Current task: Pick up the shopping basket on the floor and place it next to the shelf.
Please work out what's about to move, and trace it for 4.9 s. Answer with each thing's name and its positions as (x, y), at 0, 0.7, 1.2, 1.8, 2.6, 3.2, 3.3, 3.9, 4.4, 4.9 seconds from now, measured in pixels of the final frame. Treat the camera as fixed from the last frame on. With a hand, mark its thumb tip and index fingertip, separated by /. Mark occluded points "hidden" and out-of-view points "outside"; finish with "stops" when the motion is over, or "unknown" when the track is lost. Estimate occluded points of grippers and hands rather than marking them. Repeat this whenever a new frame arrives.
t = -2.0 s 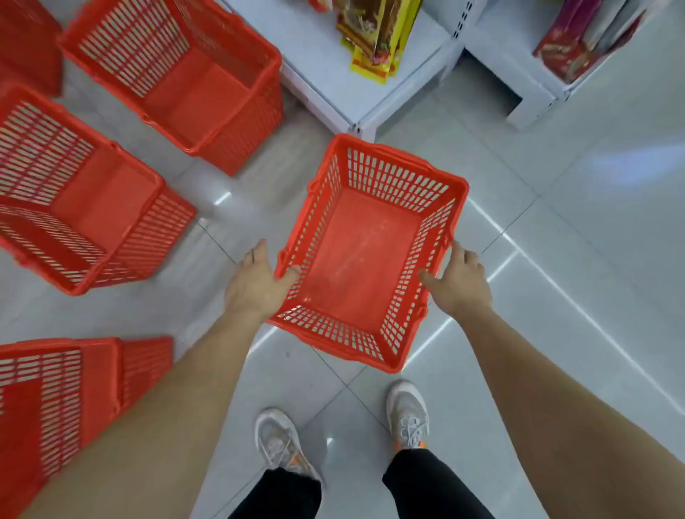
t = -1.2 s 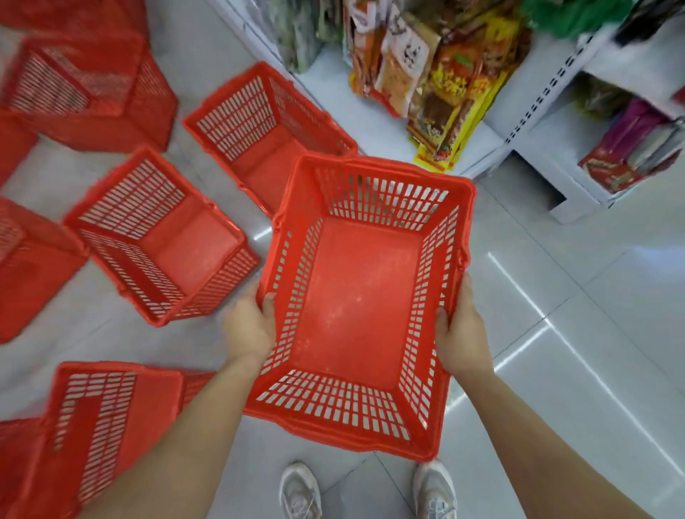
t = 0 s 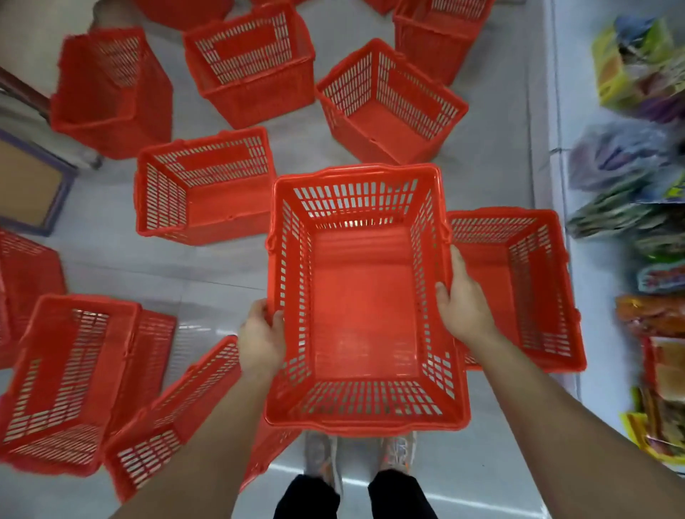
red plastic shopping basket: (366, 300) (362, 288) (363, 290) (450, 262) (547, 279) (508, 271) stops
red plastic shopping basket: (362, 295) (362, 295) (363, 294) (443, 271) (540, 285) (507, 276) stops
left hand: (278, 311)/(274, 307) (305, 300)/(283, 288) (308, 300)/(302, 290) (350, 257)/(349, 242) (482, 282)/(480, 273) (496, 284)/(458, 259) (490, 282)/(449, 254) outside outside outside
right hand: (442, 285)/(454, 244) (410, 291)/(424, 270) (415, 293)/(416, 275) (560, 278)/(574, 250) (630, 279)/(628, 261) (569, 272)/(584, 242) (557, 263)/(569, 226) (350, 506)/(328, 395) outside (132, 477)/(154, 417)

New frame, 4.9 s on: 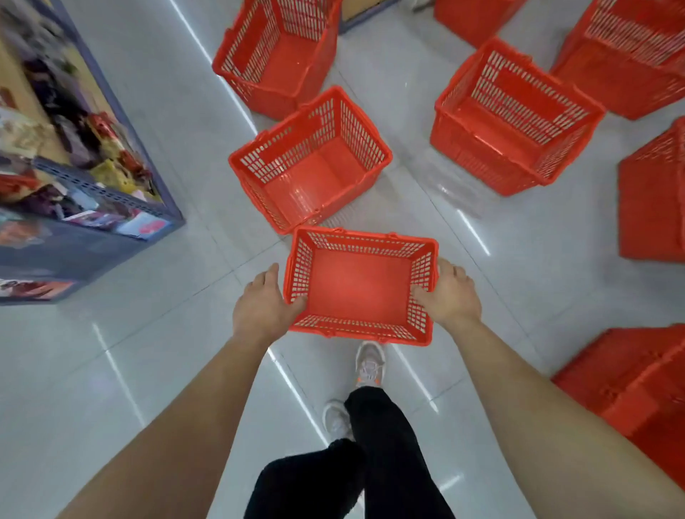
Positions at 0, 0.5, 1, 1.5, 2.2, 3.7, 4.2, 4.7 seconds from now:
red plastic shopping basket: (362, 286) (361, 287) (376, 269) (519, 261) outside (612, 403) (619, 427) (619, 427)
left hand: (304, 292)/(270, 261) (308, 278)/(285, 265) (311, 248)/(295, 232) (476, 153)/(471, 117) outside outside outside outside
right hand: (413, 286)/(441, 262) (419, 291)/(440, 283) (454, 279)/(472, 272) outside outside (679, 490)/outside outside outside

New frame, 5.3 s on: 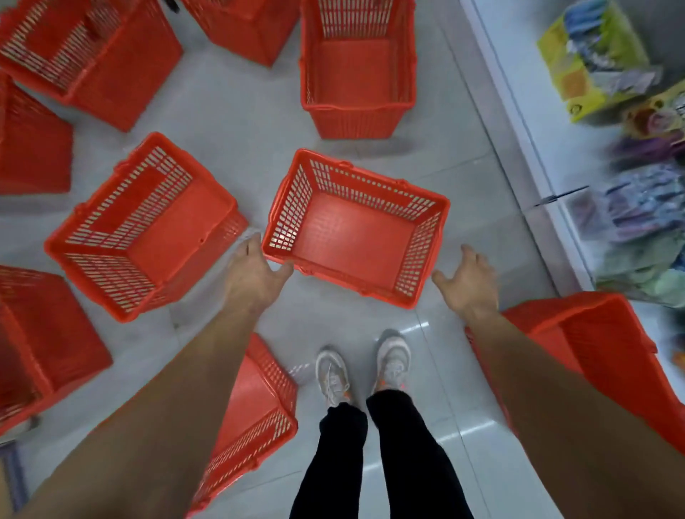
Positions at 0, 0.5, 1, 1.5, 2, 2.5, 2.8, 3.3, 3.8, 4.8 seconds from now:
red plastic shopping basket: (356, 227) (359, 230) (375, 227) (528, 329) (646, 442) (649, 434) (650, 445) (618, 419) (583, 394) (583, 394)
left hand: (288, 262)/(251, 235) (292, 224)/(268, 210) (273, 217)/(263, 202) (396, 242)/(396, 213) (606, 342)/(605, 324) (660, 345)/(661, 337) (663, 347)/(668, 337) (599, 343)/(603, 332) (581, 374)/(565, 324) outside
right hand: (433, 270)/(467, 248) (424, 255)/(442, 239) (472, 242)/(490, 218) outside outside outside outside outside (677, 489)/outside (202, 478)/(234, 412)

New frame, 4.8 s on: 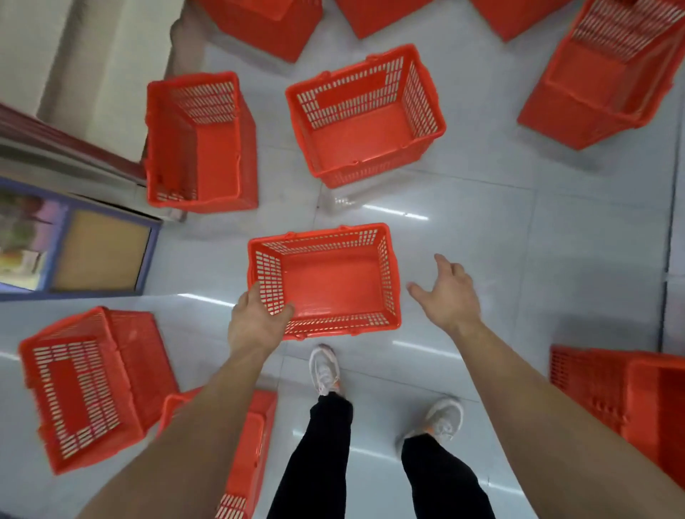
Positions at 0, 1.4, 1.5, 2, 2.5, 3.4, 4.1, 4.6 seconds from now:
red plastic shopping basket: (324, 281) (434, 249) (464, 261) (635, 407) (670, 459) (613, 426) stops
left hand: (291, 303)/(262, 288) (348, 164)/(347, 140) (405, 154)/(402, 126) outside outside outside outside outside
right hand: (409, 282)/(441, 256) (618, 264)/(636, 239) outside outside outside outside outside outside

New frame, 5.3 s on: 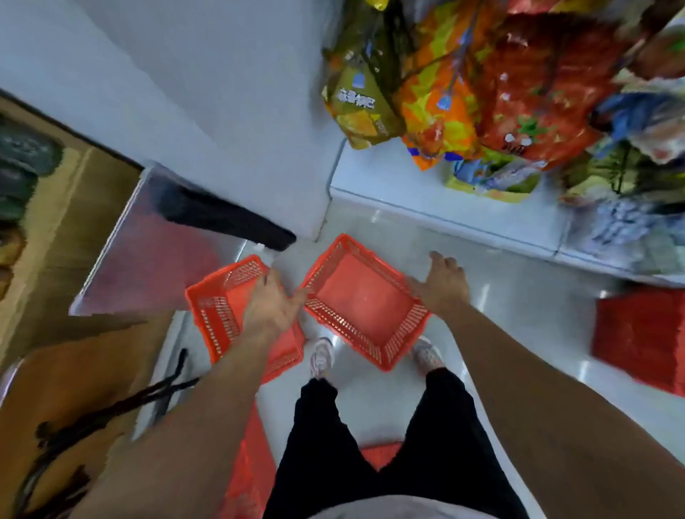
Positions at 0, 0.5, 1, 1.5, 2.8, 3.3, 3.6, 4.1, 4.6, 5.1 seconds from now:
red plastic shopping basket: (366, 302) (366, 302) (368, 304) (397, 305) outside outside outside outside stops
left hand: (304, 290)/(272, 269) (326, 273)/(312, 254) (324, 275)/(320, 263) (332, 263)/(329, 254) outside outside outside outside outside outside
right hand: (407, 277)/(433, 256) (407, 332)/(432, 334) (413, 329)/(419, 331) (471, 347)/(476, 346) outside outside outside outside outside outside

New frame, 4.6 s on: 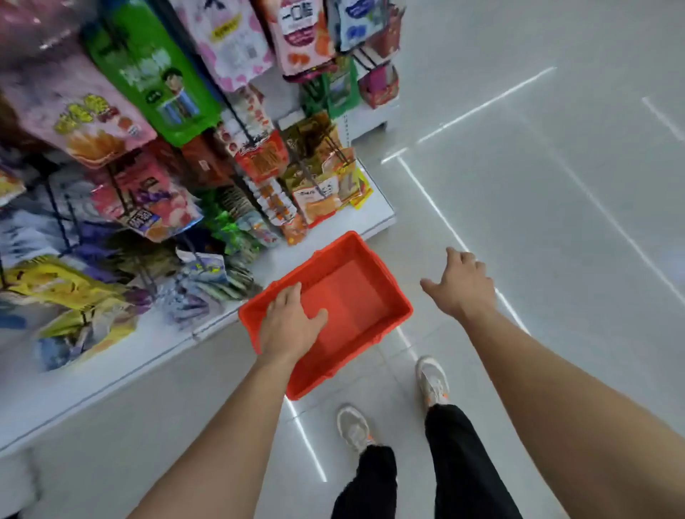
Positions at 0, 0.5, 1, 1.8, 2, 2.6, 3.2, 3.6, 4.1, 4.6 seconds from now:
red plastic shopping basket: outside outside outside outside outside outside outside outside outside (365, 356)
left hand: (324, 309)/(294, 281) outside/(659, 287) outside outside outside outside outside outside outside (282, 504)/(271, 509)
right hand: (422, 280)/(449, 255) outside outside outside outside outside outside outside (548, 456)/(512, 425) (423, 246)/(413, 227)

